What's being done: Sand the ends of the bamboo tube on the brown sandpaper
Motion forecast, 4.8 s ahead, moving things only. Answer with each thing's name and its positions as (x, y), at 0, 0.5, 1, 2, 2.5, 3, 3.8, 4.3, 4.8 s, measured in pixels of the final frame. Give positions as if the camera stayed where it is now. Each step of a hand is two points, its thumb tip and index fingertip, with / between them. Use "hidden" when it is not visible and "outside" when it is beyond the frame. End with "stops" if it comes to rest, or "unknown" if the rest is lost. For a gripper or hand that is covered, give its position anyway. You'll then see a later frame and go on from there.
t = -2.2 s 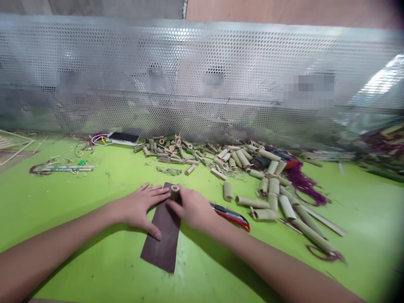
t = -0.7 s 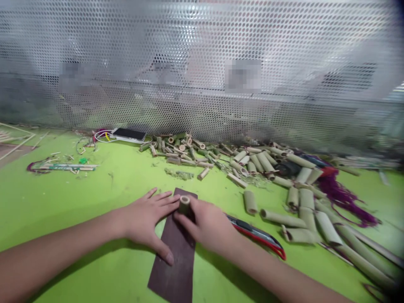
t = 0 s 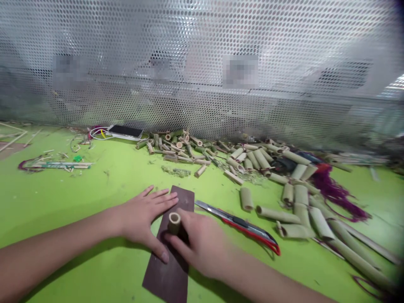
short bamboo tube: (174, 223) (176, 215) (195, 188) (187, 219) (191, 213) (183, 218) (177, 226) (179, 211) (178, 220)
brown sandpaper sheet: (172, 247) (169, 248) (170, 246) (170, 248) (169, 245) (168, 247) (168, 248) (168, 249) (179, 236)
right hand: (174, 221)/(175, 214) (173, 220)/(176, 214) (180, 199)/(184, 203) (178, 225)/(179, 222) (178, 221)/(180, 222) (175, 228)/(182, 229) (172, 229)/(181, 231) (176, 218)/(179, 219) (172, 226)/(177, 223)

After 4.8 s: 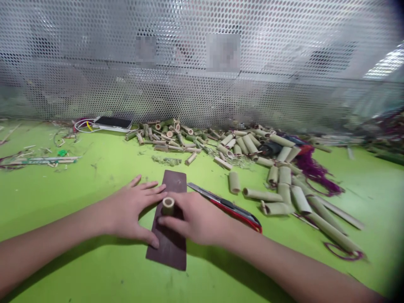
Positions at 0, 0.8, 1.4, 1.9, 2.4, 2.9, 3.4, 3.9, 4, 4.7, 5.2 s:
short bamboo tube: (168, 207) (166, 199) (171, 203) (174, 221) (167, 215) (171, 199) (170, 199) (161, 222) (170, 199) (171, 236) (167, 234)
left hand: (159, 248)/(168, 190) (159, 244)/(169, 192) (151, 243)/(169, 191) unknown
right hand: (162, 213)/(167, 210) (165, 216)/(163, 211) (160, 213)/(163, 211) (161, 225)/(162, 219) (163, 228)/(163, 227) (165, 219)/(163, 217) (165, 216)/(163, 214) (159, 223)/(160, 220) (161, 219)/(161, 216) (167, 232)/(166, 226) (165, 229)/(164, 227)

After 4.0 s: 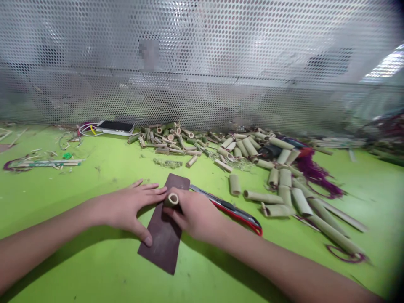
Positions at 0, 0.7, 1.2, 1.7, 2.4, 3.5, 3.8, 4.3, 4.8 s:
short bamboo tube: (172, 201) (173, 238) (169, 236) (169, 223) (166, 242) (164, 256) (163, 260) (175, 212) (175, 213)
right hand: (164, 221)/(164, 218) (170, 234)/(168, 228) (167, 231)/(167, 229) (165, 230)/(165, 227) (163, 236)/(160, 232) (166, 242)/(160, 233) (164, 243)/(160, 234) (167, 222)/(170, 214) (166, 221)/(171, 219)

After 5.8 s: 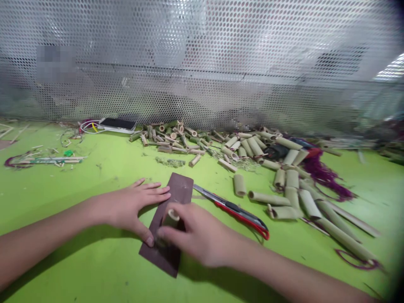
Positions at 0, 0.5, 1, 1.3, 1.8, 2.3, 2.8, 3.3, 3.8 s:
short bamboo tube: (171, 220) (173, 227) (173, 223) (177, 236) (176, 198) (169, 211) (166, 223) (171, 223) (178, 207)
right hand: (162, 219)/(171, 223) (164, 224)/(165, 220) (168, 230)/(168, 230) (171, 249)/(175, 240) (168, 220)/(174, 224) (164, 217)/(173, 224) (162, 219)/(171, 226) (168, 220)/(172, 222) (171, 220)/(175, 219)

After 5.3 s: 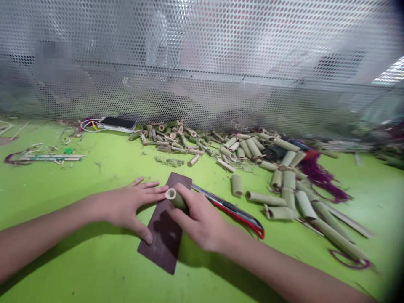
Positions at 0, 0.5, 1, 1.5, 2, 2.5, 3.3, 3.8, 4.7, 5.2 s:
short bamboo tube: (175, 198) (174, 209) (165, 217) (168, 215) (176, 195) (169, 225) (168, 212) (177, 194) (177, 194) (165, 222)
right hand: (167, 207)/(169, 206) (170, 220)/(165, 212) (164, 223)/(167, 218) (167, 224)/(169, 220) (170, 219)/(172, 217) (169, 227)/(173, 223) (170, 223)/(170, 216) (171, 220)/(172, 218) (170, 222)/(171, 218) (163, 227)/(166, 226)

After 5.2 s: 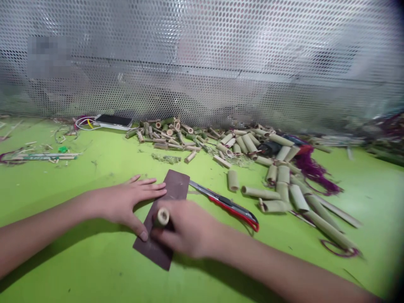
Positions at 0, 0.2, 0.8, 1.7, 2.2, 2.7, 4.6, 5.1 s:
short bamboo tube: (162, 219) (160, 229) (158, 235) (161, 225) (172, 200) hidden (171, 202) (171, 206)
right hand: (159, 224)/(163, 222) (160, 225)/(163, 222) (159, 225)/(162, 223) (160, 223)/(162, 219) (164, 212)/(165, 206) unknown

